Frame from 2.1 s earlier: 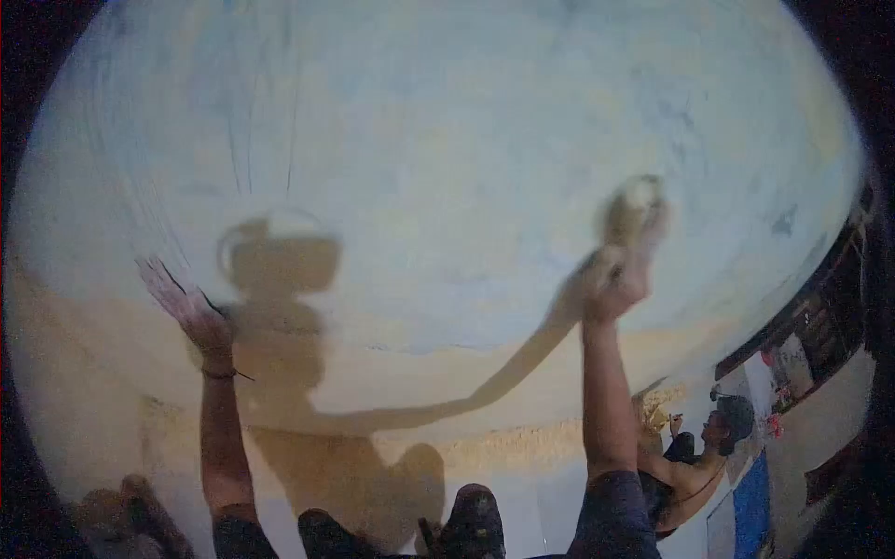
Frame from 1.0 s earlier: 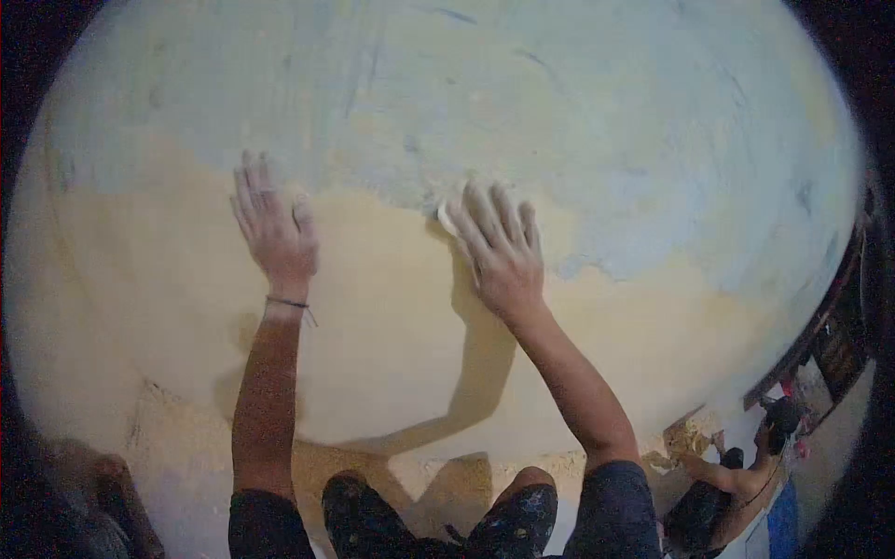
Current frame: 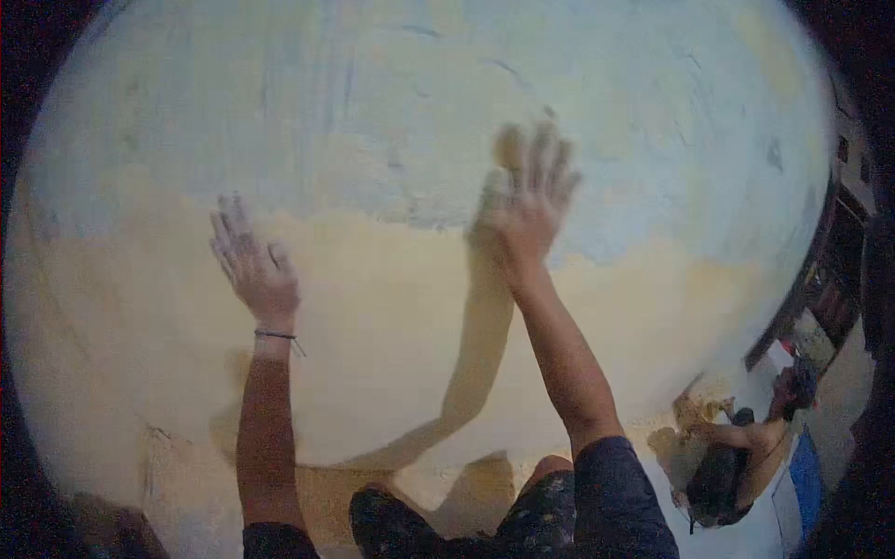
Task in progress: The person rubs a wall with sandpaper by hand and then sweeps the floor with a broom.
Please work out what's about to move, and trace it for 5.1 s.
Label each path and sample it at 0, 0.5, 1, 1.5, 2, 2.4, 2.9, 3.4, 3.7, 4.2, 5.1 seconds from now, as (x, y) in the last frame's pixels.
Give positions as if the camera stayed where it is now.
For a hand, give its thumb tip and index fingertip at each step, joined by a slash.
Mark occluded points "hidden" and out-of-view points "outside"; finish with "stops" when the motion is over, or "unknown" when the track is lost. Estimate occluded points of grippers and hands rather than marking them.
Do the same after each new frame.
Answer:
folded sandpaper: (531, 151) (280, 124) (235, 117) (638, 33) outside outside outside outside outside outside (246, 298)
left hand: (273, 233)/(239, 197) (265, 243)/(232, 207) (245, 265)/(208, 225) (300, 215)/(265, 174) (267, 268)/(227, 227) (259, 272)/(224, 235) (244, 266)/(214, 234) (251, 254)/(222, 224) (250, 250)/(219, 219) (254, 252)/(222, 221) (252, 324)/(256, 313)
right hand: (511, 175)/(535, 130) (304, 131)/(282, 93) (252, 131)/(219, 106) (583, 58)/(596, 20) outside (323, 9)/outside outside outside outside outside (258, 310)/(253, 308)

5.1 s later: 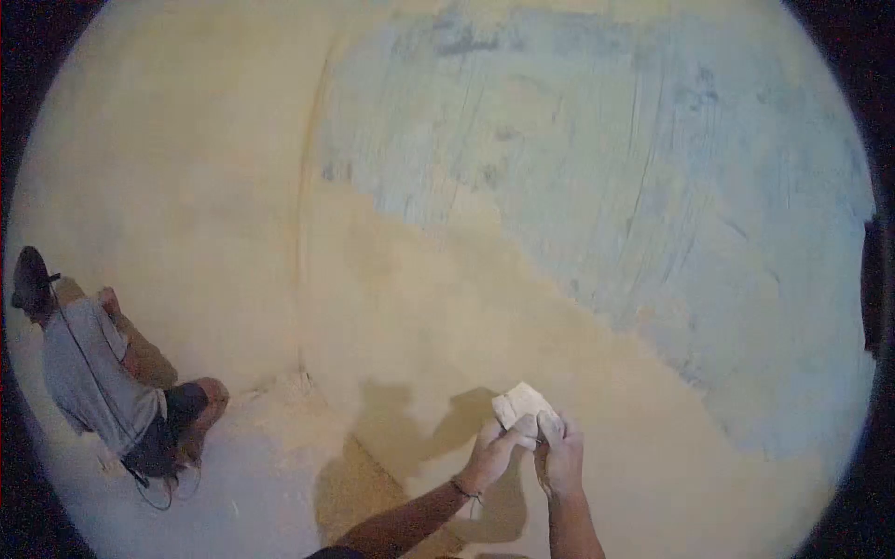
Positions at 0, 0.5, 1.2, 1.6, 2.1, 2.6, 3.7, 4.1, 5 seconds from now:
folded sandpaper: (524, 411) (514, 320) (564, 210) (524, 156) (434, 112) (394, 136) (567, 269) (456, 161) (650, 183)
left hand: (510, 438)/(520, 428) (518, 320)/(518, 312) (573, 228)/(569, 194) (521, 174)/(529, 143) (472, 132)/(471, 103) (421, 146)/(412, 123) (564, 291)/(569, 259) (470, 174)/(459, 149) (661, 226)/(672, 192)
right hand: (529, 435)/(523, 425) (656, 411)/(667, 394) (670, 445)/(683, 432) (653, 425)/(681, 414) (670, 458)/(708, 446) (636, 456)/(686, 446) (655, 496)/(692, 492) (654, 465)/(695, 463) (633, 500)/(684, 487)

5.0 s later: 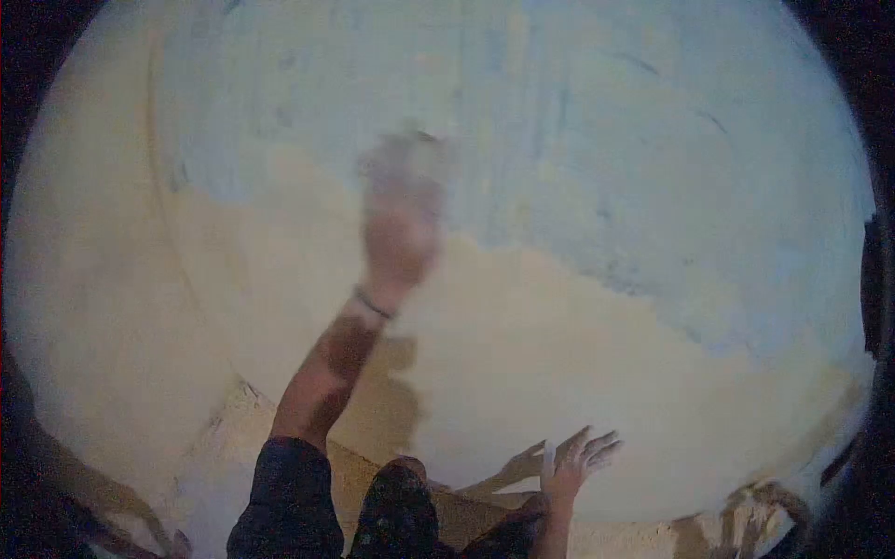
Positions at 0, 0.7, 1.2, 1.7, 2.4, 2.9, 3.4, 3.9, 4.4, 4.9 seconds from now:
folded sandpaper: (408, 158) (463, 108) (669, 195) (496, 20) (479, 7) (262, 52) hidden (142, 69) (168, 31) hidden
left hand: (437, 198)/(440, 156) (490, 164)/(485, 108) (649, 241)/(681, 203) (515, 92)/(524, 45) (507, 68)/(507, 16) (317, 58)/(292, 21) (191, 26)/outside (209, 57)/(182, 16) (207, 47)/(189, 3) unknown
right hand: (547, 442)/(598, 424) (724, 265)/(749, 214) (744, 306)/(780, 269) (744, 345)/(775, 315) (747, 345)/(778, 316) (753, 351)/(787, 325) unknown

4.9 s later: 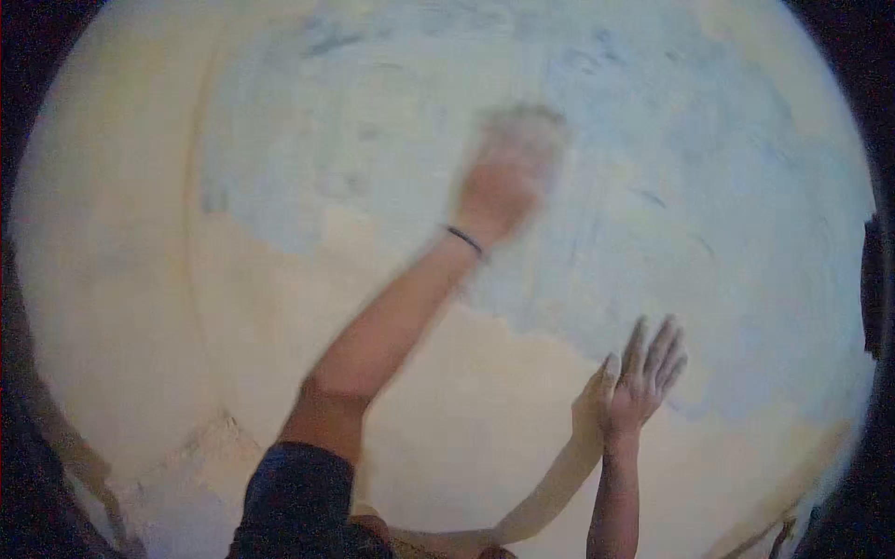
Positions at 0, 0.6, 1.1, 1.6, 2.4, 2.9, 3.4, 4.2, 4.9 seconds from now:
folded sandpaper: (526, 131) (602, 139) (595, 186) (684, 244) (474, 101) (673, 179) (298, 169) (371, 105) (499, 183)
left hand: (526, 168)/(540, 128) (627, 186)/(639, 154) (606, 209)/(605, 179) (672, 267)/(693, 245) (499, 107)/(494, 83) (670, 201)/(686, 188) (317, 166)/(304, 149) (385, 118)/(383, 94) (496, 208)/(515, 186)
right hand: (617, 355)/(647, 319) (650, 400)/(683, 371) (644, 402)/(666, 378) (655, 409)/(675, 385) (646, 407)/(664, 386) (641, 391)/(669, 374) (610, 379)/(642, 366) (577, 374)/(607, 356) (577, 378)/(605, 358)

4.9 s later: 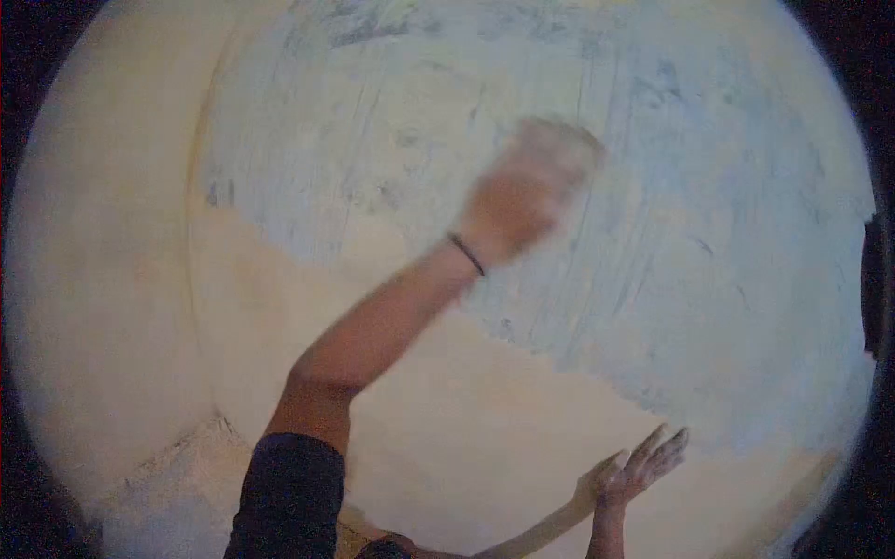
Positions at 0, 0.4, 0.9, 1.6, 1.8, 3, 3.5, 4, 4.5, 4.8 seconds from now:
folded sandpaper: (558, 145) (513, 148) (521, 141) (585, 157) (461, 93) (518, 17) (476, 12) (502, 13) (529, 7) outside
left hand: (551, 185)/(584, 152) (502, 172)/(520, 130) (503, 148)/(516, 107) (568, 169)/(588, 131) (494, 124)/(496, 89) (549, 50)/(549, 15) (512, 31)/(501, 4) (520, 29)/outside (538, 26)/outside (520, 4)/outside
right hand: (628, 447)/(668, 421) (604, 287)/(626, 235) (622, 228)/(640, 175) (666, 244)/(683, 195) (673, 249)/(692, 201) (727, 164)/(733, 126) (721, 164)/(726, 122) (713, 193)/(719, 151) (734, 201)/(738, 162) (743, 202)/(747, 164)

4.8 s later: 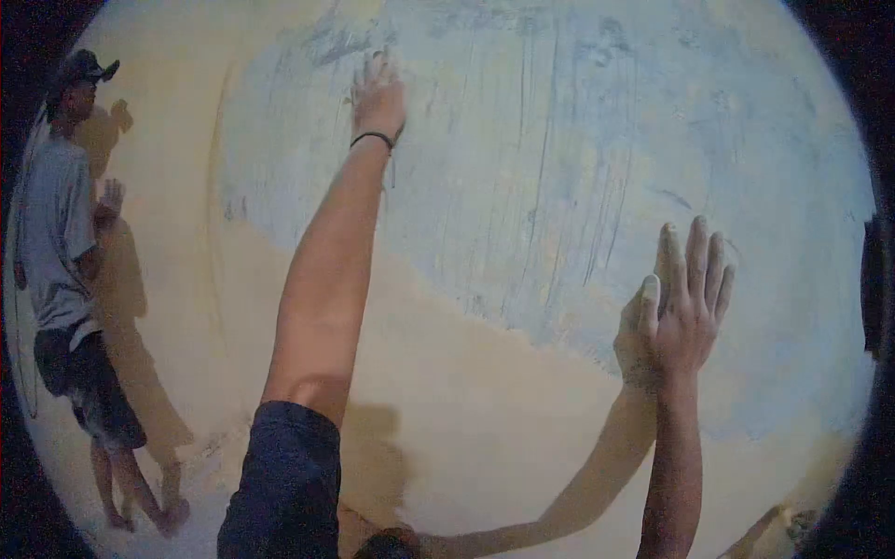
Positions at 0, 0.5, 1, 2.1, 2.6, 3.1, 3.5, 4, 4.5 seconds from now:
folded sandpaper: (373, 73) (368, 132) (411, 165) (429, 154) (360, 146) (381, 161) (363, 163) (399, 192) (470, 257)
left hand: (418, 81)/(409, 50) (399, 148)/(393, 109) (416, 182)/(411, 146) (459, 172)/(455, 143) (393, 150)/(379, 125) (426, 175)/(419, 142) (402, 173)/(396, 148) (422, 200)/(409, 173) (470, 269)/(468, 236)
right hand: (667, 281)/(677, 227) (638, 283)/(657, 227) (536, 215)/(550, 158) (546, 232)/(556, 195) (544, 227)/(554, 183) (547, 232)/(556, 190) stops

